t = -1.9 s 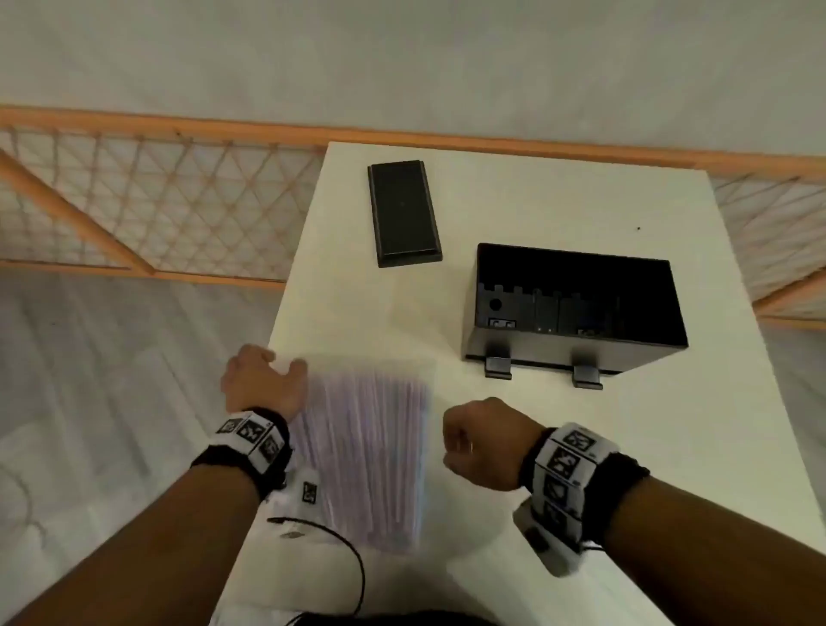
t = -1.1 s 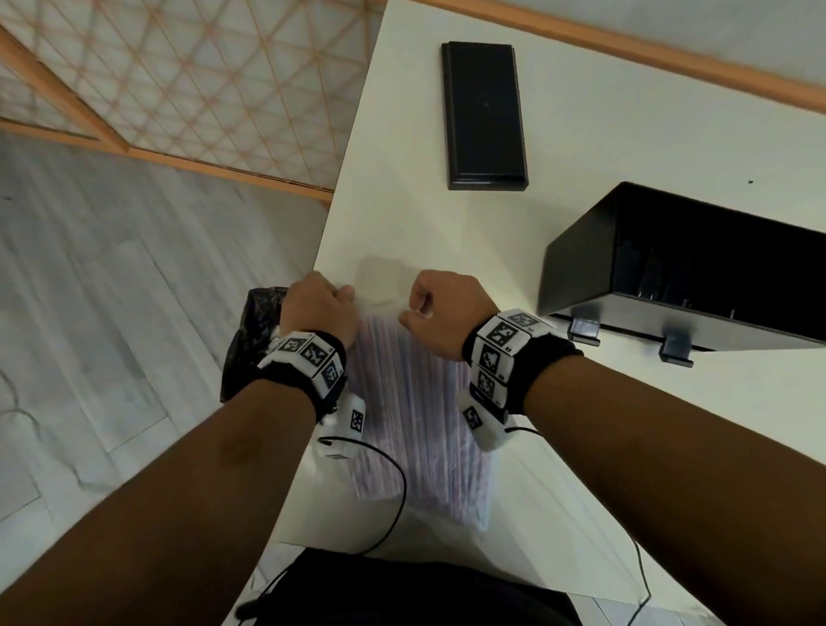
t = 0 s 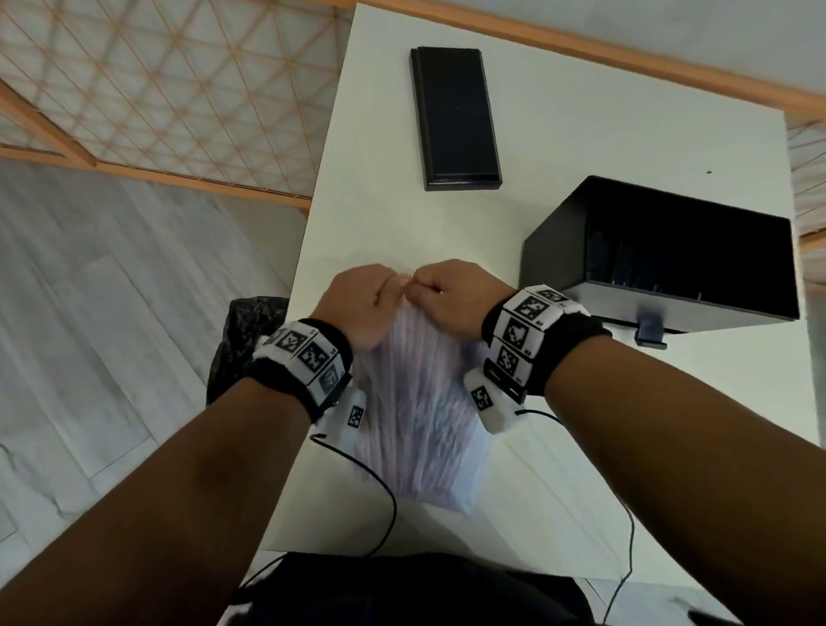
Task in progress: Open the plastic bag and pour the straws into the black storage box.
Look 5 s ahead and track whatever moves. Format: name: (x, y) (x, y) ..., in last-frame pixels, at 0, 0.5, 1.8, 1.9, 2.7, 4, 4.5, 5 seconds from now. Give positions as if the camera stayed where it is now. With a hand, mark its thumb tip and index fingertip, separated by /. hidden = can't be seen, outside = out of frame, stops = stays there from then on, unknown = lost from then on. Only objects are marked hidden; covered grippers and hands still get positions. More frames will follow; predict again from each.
clear plastic bag: (419, 394) (530, 344) (816, 128) (823, 104) outside outside outside outside
bunch of pink and blue straws: (419, 407) (504, 347) (690, 131) (704, 104) (698, 175) (723, 221) (661, 219) (632, 213)
left hand: (397, 272)/(387, 304) (467, 208)/(456, 252) (782, 102)/(719, 133) outside/(669, 128) outside/(663, 173) outside/(714, 109) outside/(711, 164) (753, 190)/(718, 153)
right hand: (408, 285)/(429, 307) (589, 284)/(593, 318) outside outside/(821, 72) (749, 221)/(714, 172) outside outside outside/(801, 119)

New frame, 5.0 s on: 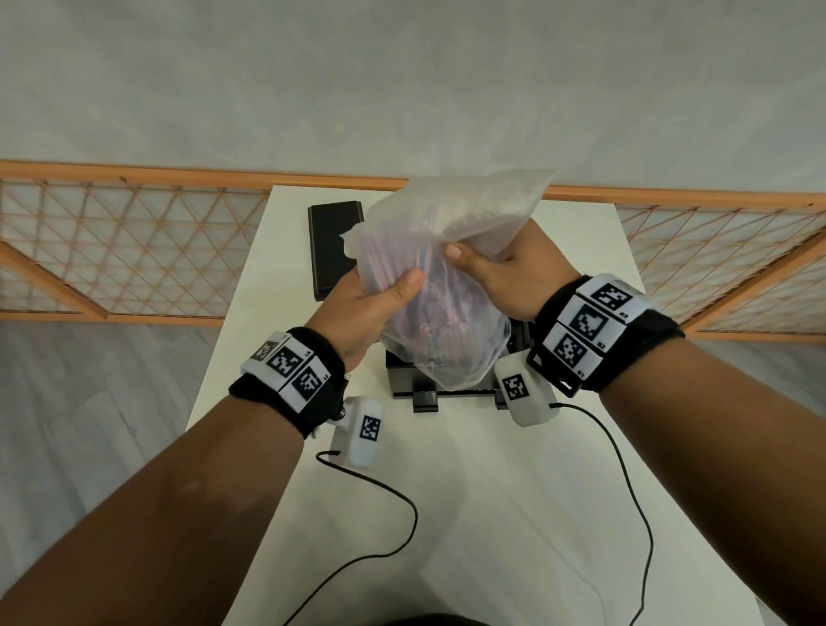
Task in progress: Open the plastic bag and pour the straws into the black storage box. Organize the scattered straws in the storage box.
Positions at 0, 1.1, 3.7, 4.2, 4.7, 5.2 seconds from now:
clear plastic bag: (441, 265) (429, 199) hidden (437, 65) (427, 205) (458, 226)
bunch of pink and blue straws: (432, 297) (429, 289) (451, 332) stops
left hand: (419, 274)/(419, 253) (424, 275)/(406, 238) unknown
right hand: (447, 239)/(445, 228) (475, 179)/(463, 185) unknown

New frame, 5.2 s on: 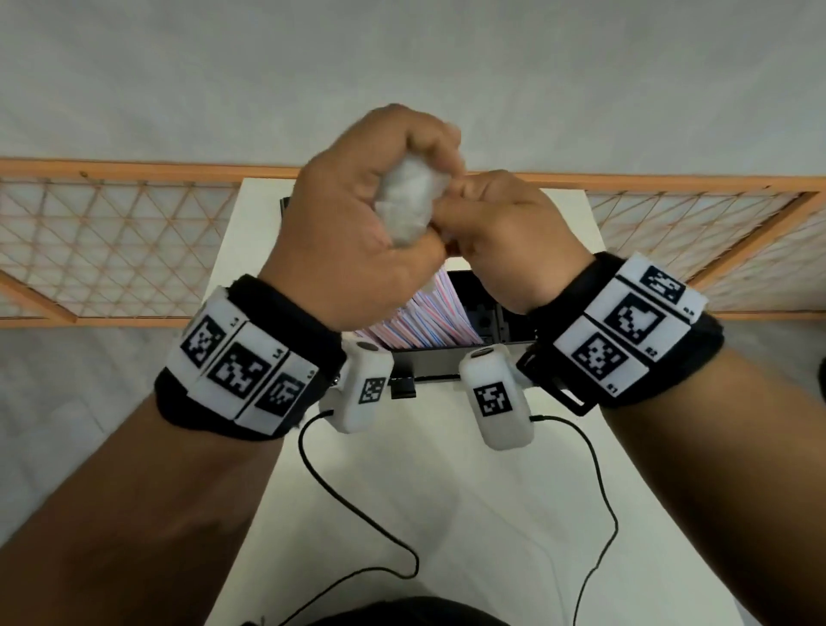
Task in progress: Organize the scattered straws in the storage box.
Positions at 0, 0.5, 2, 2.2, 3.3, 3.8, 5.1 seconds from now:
clear plastic bag: (409, 200) hidden hidden hidden (269, 332) stops
bunch of pink and blue straws: (426, 316) (426, 316) (407, 301) (403, 315) (335, 317) (334, 309) (380, 304)
black storage box: (458, 329) (458, 329) (453, 344) (456, 358) (425, 363) (438, 358) (461, 353)
left hand: (428, 219)/(439, 143) (281, 320)/(228, 308) (392, 364)/(371, 317) (388, 391)/(360, 317) (397, 387)/(366, 398) (397, 391)/(357, 399) (429, 370)/(409, 386)
right hand: (420, 202)/(421, 240) (498, 313)/(498, 321) (477, 374)/(478, 375) (464, 396)/(479, 398) (476, 377)/(473, 354) (472, 328)/(471, 332) (419, 406)/(436, 375)

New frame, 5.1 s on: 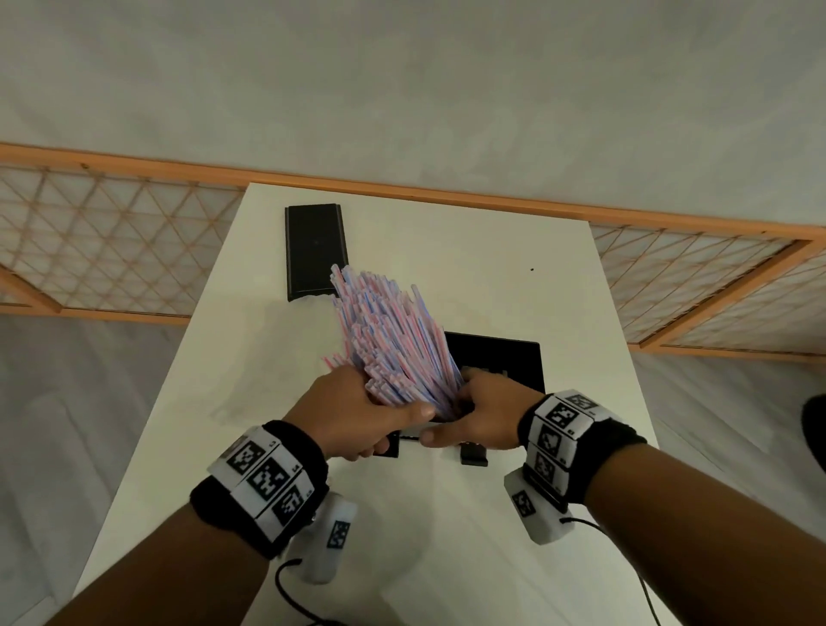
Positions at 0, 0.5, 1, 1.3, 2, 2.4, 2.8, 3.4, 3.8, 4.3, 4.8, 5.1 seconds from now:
left hand: (430, 401)/(407, 416) (419, 397)/(392, 421) (388, 354)/(356, 388) (401, 368)/(378, 378) (393, 358)/(374, 372) (393, 330)/(357, 355) (406, 371)/(365, 360) (418, 400)/(366, 354) (413, 391)/(364, 349) (404, 387)/(363, 348) (439, 414)/(371, 347) (410, 386)/(361, 358)
right hand: (417, 438)/(435, 404) (435, 425)/(445, 394) (434, 431)/(433, 420) (439, 425)/(436, 426) (428, 409)/(430, 410) (439, 429)/(467, 429) (438, 424)/(480, 429) (420, 433)/(449, 419) (419, 427)/(438, 398) (418, 425)/(441, 394) (434, 437)/(470, 415) (423, 432)/(448, 412)

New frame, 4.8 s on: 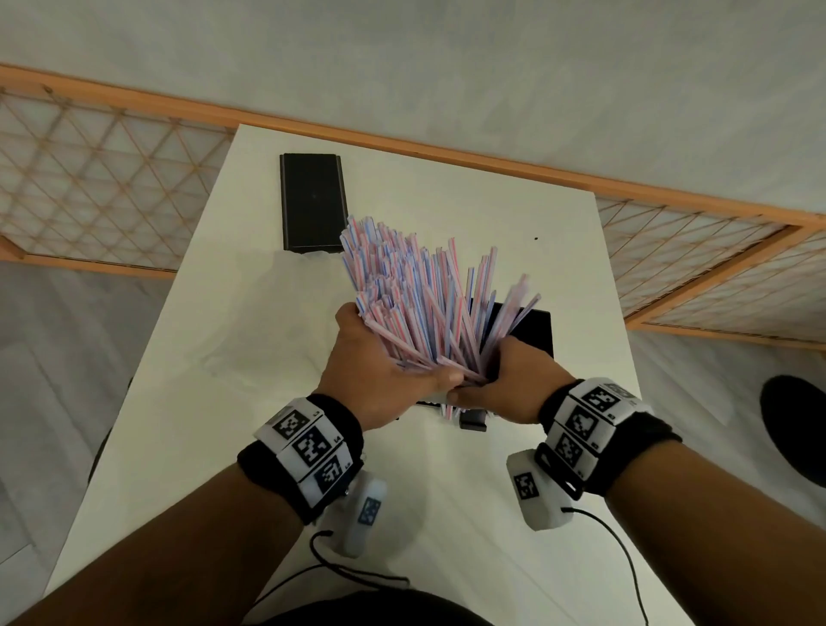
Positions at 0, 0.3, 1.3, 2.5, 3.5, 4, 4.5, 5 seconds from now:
bunch of pink and blue straws: (416, 305) (406, 301) (404, 300) (408, 300) (401, 295) (398, 298) (405, 302) (401, 297)
left hand: (452, 377)/(383, 307) (421, 349)/(370, 318) (423, 351)/(374, 319) (375, 262)/(353, 286) (447, 331)/(375, 294) (430, 340)/(369, 315) (441, 341)/(382, 301) (452, 364)/(391, 304)
right hand: (444, 400)/(479, 380) (433, 395)/(458, 376) (432, 373)/(469, 331) (426, 406)/(462, 395) (421, 404)/(423, 373) (445, 404)/(485, 356) (440, 415)/(462, 403) (438, 402)/(443, 382)

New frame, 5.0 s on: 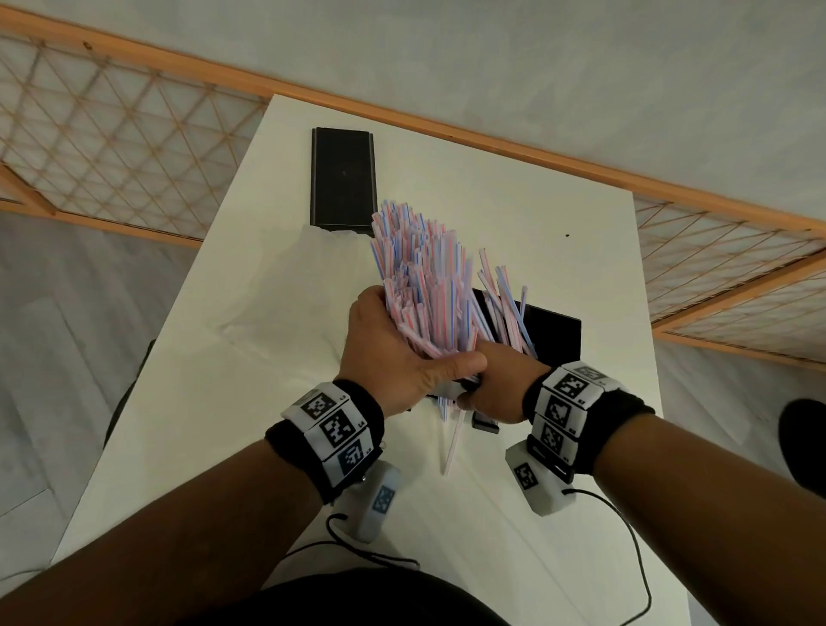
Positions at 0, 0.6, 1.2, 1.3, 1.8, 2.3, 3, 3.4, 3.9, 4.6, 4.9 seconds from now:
left hand: (478, 358)/(418, 290) (471, 340)/(406, 289) (465, 354)/(406, 294) (463, 354)/(407, 293) (463, 362)/(410, 297) (465, 365)/(414, 304) (474, 359)/(409, 295) (468, 325)/(400, 269) (464, 334)/(394, 276) (458, 364)/(409, 301) (458, 363)/(413, 302)
right hand: (456, 394)/(462, 375) (474, 401)/(520, 360) (466, 411)/(499, 405) (460, 409)/(490, 402) (449, 412)/(471, 392) (441, 409)/(456, 364) (451, 393)/(476, 368) (497, 369)/(541, 380) (503, 352)/(539, 362) (485, 367)/(486, 369) (480, 335)/(477, 325)

